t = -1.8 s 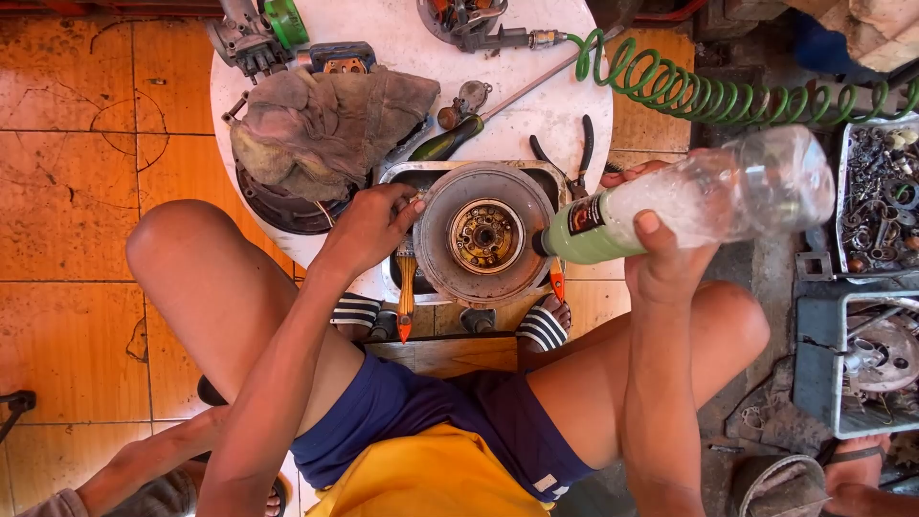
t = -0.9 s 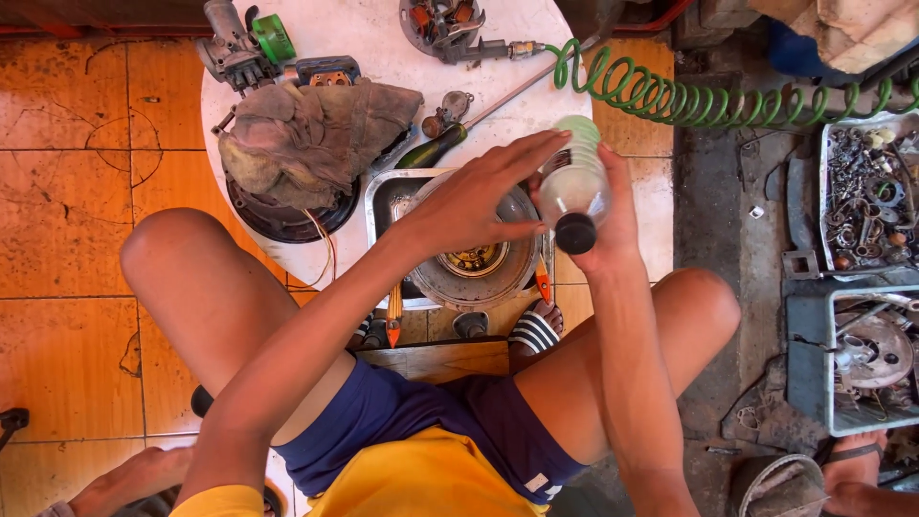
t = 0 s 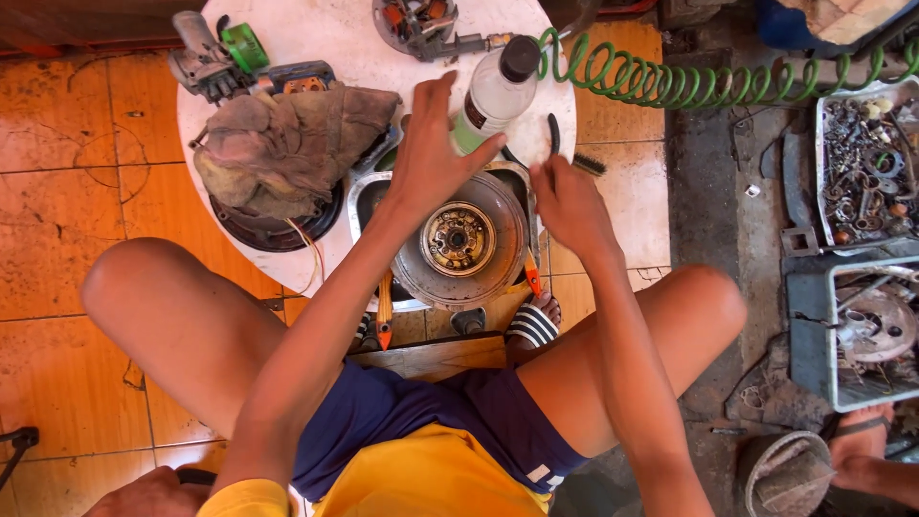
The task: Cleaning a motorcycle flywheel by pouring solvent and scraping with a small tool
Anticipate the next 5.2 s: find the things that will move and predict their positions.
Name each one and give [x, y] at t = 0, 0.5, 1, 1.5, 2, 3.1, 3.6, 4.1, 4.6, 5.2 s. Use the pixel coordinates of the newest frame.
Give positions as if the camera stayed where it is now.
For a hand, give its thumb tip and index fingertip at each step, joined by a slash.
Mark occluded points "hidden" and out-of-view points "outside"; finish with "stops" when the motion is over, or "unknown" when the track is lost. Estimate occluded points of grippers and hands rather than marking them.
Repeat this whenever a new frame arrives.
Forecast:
small brush with orange-tipped handle: [530, 263] [527, 275] [530, 251] [533, 233] [532, 228] [491, 227] [448, 228] [445, 220] [441, 228] [422, 244]
left hand: [501, 139]/[452, 72] [455, 246]/[444, 209] [480, 282]/[421, 214] [399, 229]/[402, 213] [404, 226]/[403, 211] [409, 244]/[405, 224] [400, 244]/[402, 224] [395, 239]/[402, 224] stops
right hand: [535, 169]/[545, 191] [532, 296]/[542, 269] [534, 275]/[541, 255] [538, 243]/[536, 248] [545, 241]/[541, 244] [485, 223]/[472, 215] [441, 228]/[435, 224] [435, 204]/[433, 220] [424, 214]/[431, 238] [405, 233]/[426, 260]

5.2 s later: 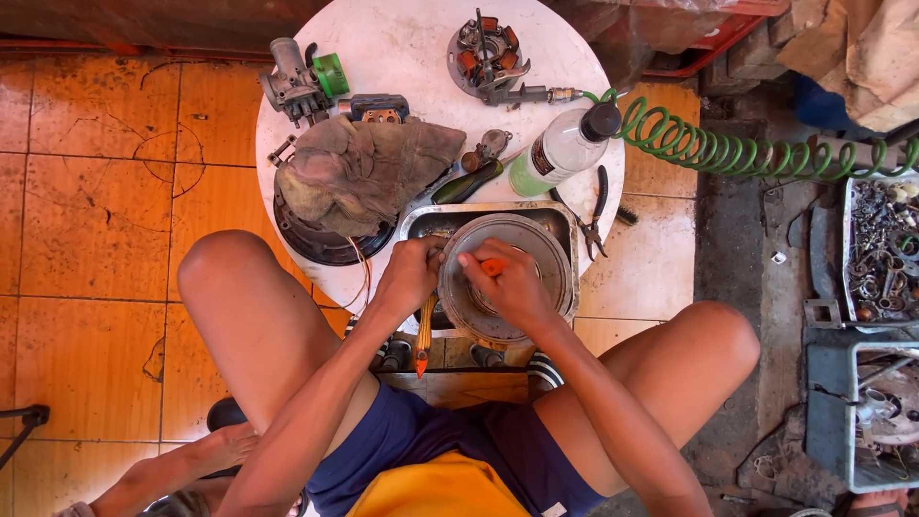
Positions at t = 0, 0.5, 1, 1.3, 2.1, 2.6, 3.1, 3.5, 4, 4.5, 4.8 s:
small brush with orange-tipped handle: [487, 269] [485, 281] [490, 287] [489, 291] [477, 306] [500, 307] [511, 304] [492, 330] [508, 333] [595, 283] [603, 245]
right hand: [461, 255]/[476, 283] [465, 264]/[474, 294] [460, 280]/[472, 302] [463, 285]/[479, 308] [456, 303]/[483, 313] [470, 313]/[484, 322] [478, 306]/[493, 322] [471, 336]/[490, 336] [486, 343]/[508, 345] [576, 273]/[573, 291] [592, 228]/[585, 240]

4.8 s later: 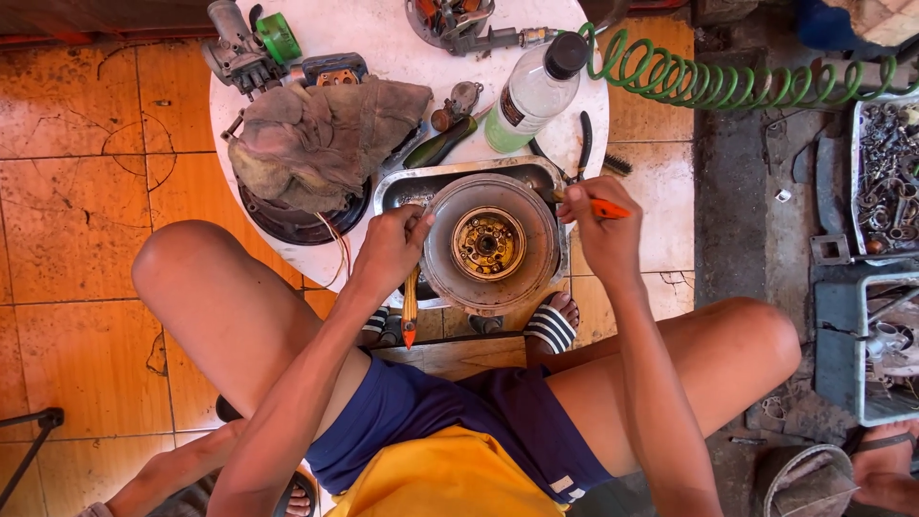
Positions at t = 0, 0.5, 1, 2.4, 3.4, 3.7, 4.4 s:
small brush with orange-tipped handle: [586, 204] [587, 231] [564, 239] [538, 204] [527, 193] [536, 196] [540, 218]
right hand: [573, 186]/[567, 200] [589, 203]/[565, 229] [539, 222]/[549, 252] [516, 197]/[513, 202] [503, 186]/[511, 199] [512, 195]/[518, 204] [519, 212]/[521, 219]

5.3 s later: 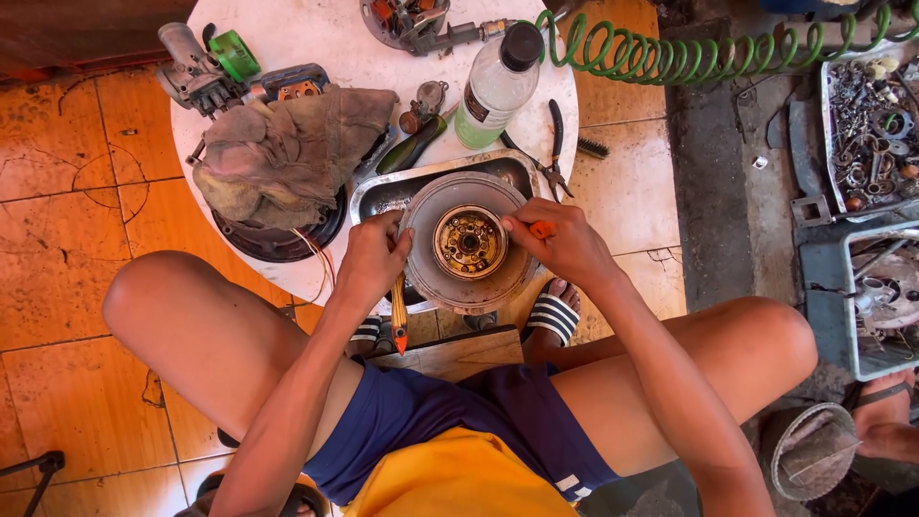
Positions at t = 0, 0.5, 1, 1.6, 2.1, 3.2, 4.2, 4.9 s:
small brush with orange-tipped handle: [536, 228] [533, 241] [523, 238] [538, 240] [539, 242] [549, 273] [540, 265] [530, 269]
right hand: [507, 219]/[512, 234] [506, 230]/[519, 244] [495, 236]/[527, 249] [503, 235]/[534, 246] [504, 236]/[529, 248] [512, 268]/[537, 273] [519, 240]/[546, 273] [509, 244]/[536, 281]

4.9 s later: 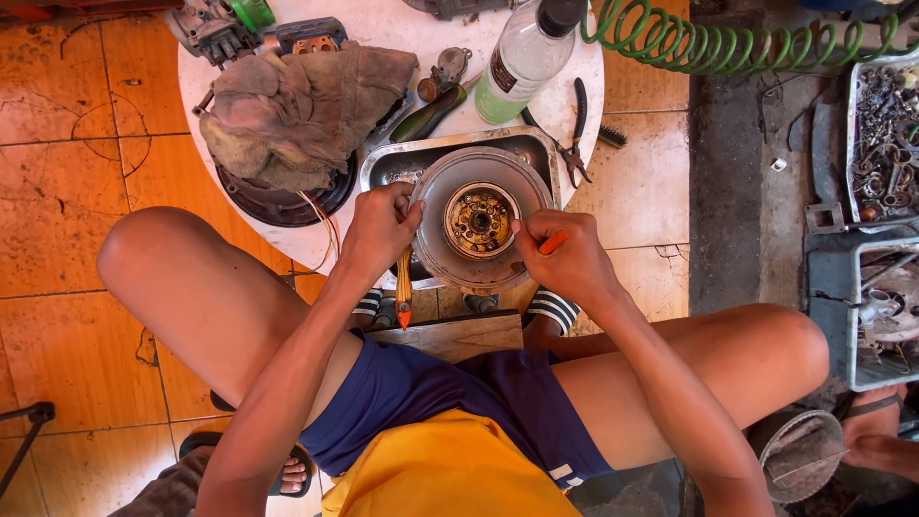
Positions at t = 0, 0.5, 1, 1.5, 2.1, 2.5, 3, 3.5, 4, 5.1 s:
small brush with orange-tipped handle: [541, 250] [526, 251] [511, 255] [506, 252] [493, 248] [539, 214] [567, 161] [571, 179] [590, 188] [576, 170]
round metal flywheel: [481, 220] [482, 218] [482, 217] [479, 217] [481, 217] [476, 220] [470, 231] [470, 231] [470, 231] [491, 196]
left hand: [418, 209]/[418, 197] [416, 209]/[416, 200] [417, 210]/[416, 201] [417, 209]/[415, 201] [417, 208]/[417, 201] [420, 210]/[415, 198] [405, 223]/[382, 194] [386, 284]/[367, 237] [413, 260]/[383, 221] [428, 231]/[416, 213]
right hand: [522, 223]/[547, 262] [496, 227]/[520, 270] [479, 231]/[503, 271] [474, 230]/[503, 267] [456, 224]/[482, 264] [510, 195]/[518, 213] [553, 148]/[550, 154] [549, 175]/[555, 174] [578, 184]/[587, 180] [546, 164]/[559, 164]

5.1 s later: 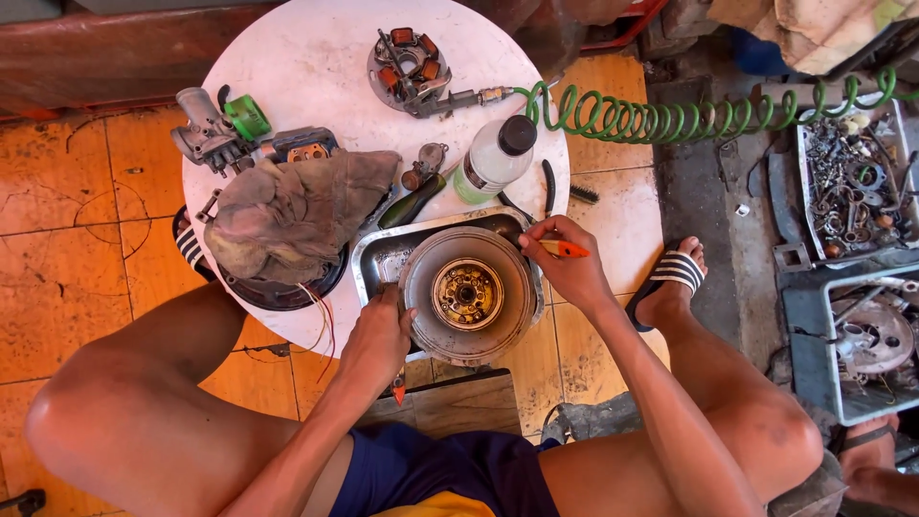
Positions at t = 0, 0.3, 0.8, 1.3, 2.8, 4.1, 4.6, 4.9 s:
small brush with orange-tipped handle: [550, 246] [561, 263] [485, 333] [481, 329] [548, 241] [499, 322] [497, 317] [500, 312]
left hand: [412, 311]/[400, 291] [407, 304]/[402, 293] [407, 305]/[403, 300] [408, 306]/[404, 310] [405, 306]/[400, 309] stops
right hand: [521, 242]/[533, 241] [535, 236]/[527, 260] [453, 335]/[456, 343] [444, 327]/[466, 344] [519, 231]/[523, 243] [469, 309]/[491, 336] [469, 311]/[505, 332] [475, 305]/[506, 330]

